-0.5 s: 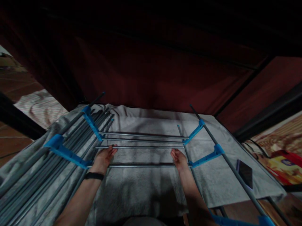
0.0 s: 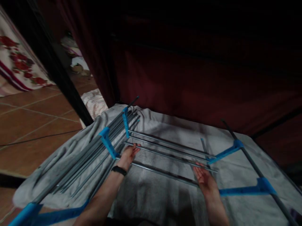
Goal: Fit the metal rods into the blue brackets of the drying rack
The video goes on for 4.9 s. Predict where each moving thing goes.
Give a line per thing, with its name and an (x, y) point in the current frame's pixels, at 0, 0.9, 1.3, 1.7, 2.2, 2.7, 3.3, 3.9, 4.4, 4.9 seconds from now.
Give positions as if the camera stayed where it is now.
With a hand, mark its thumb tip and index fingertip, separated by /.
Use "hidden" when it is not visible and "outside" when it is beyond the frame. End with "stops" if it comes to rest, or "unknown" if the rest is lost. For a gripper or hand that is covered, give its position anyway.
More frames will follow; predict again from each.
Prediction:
gray metal rod: (168, 156) (172, 162) (169, 158) (164, 151) (159, 143) (152, 119) (178, 140) (177, 160) (161, 159) (165, 156)
left hand: (136, 146)/(135, 144) (139, 145)/(138, 144) (147, 142)/(145, 142) (158, 143)/(155, 141) (167, 145)/(164, 143) (159, 136)/(158, 130) (168, 150)/(172, 145) (163, 164)/(175, 159) (153, 163)/(164, 159) (144, 152)/(148, 151)
right hand: (200, 168)/(202, 167) (206, 179)/(206, 179) (204, 179)/(205, 178) (198, 178)/(199, 176) (187, 178)/(185, 175) (184, 180)/(180, 176) (189, 178)/(188, 175) (195, 174)/(194, 171) (198, 170)/(198, 169) (205, 163)/(207, 168)

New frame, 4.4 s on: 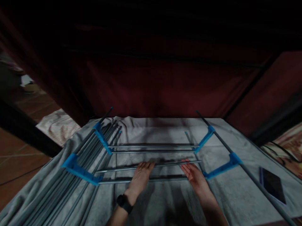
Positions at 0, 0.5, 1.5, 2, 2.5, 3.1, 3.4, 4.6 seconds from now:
gray metal rod: (151, 166) (155, 161) (152, 162) (153, 163) (154, 162) (161, 165) stops
left hand: (144, 173)/(155, 164) (133, 164)/(138, 161) (135, 164)/(139, 163) (135, 164)/(139, 163) (134, 166)/(140, 163) (136, 168)/(142, 166) (137, 168)/(143, 166) (134, 169)/(140, 163)
right hand: (187, 165)/(188, 163) (192, 156)/(195, 160) unknown

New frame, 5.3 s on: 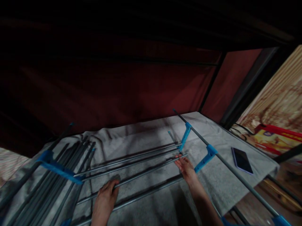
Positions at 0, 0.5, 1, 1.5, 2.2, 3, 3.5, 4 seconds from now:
gray metal rod: (141, 174) (139, 175) (140, 175) (140, 176) (147, 174) stops
left hand: (116, 187)/(119, 184) (117, 187)/(119, 185) (118, 187)/(120, 185) (116, 188)/(121, 183) (117, 191)/(125, 186) (109, 192)/(113, 182) (97, 197)/(88, 204) (97, 190)/(95, 192)

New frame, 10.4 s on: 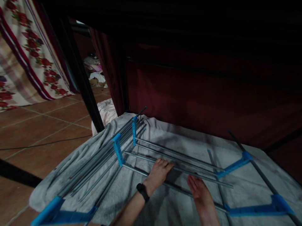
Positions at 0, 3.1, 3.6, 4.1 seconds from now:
gray metal rod: (175, 168) (178, 175) stops
left hand: (165, 170)/(174, 166) (143, 162)/(148, 160) (137, 157)/(138, 154) (138, 154)/(135, 153)

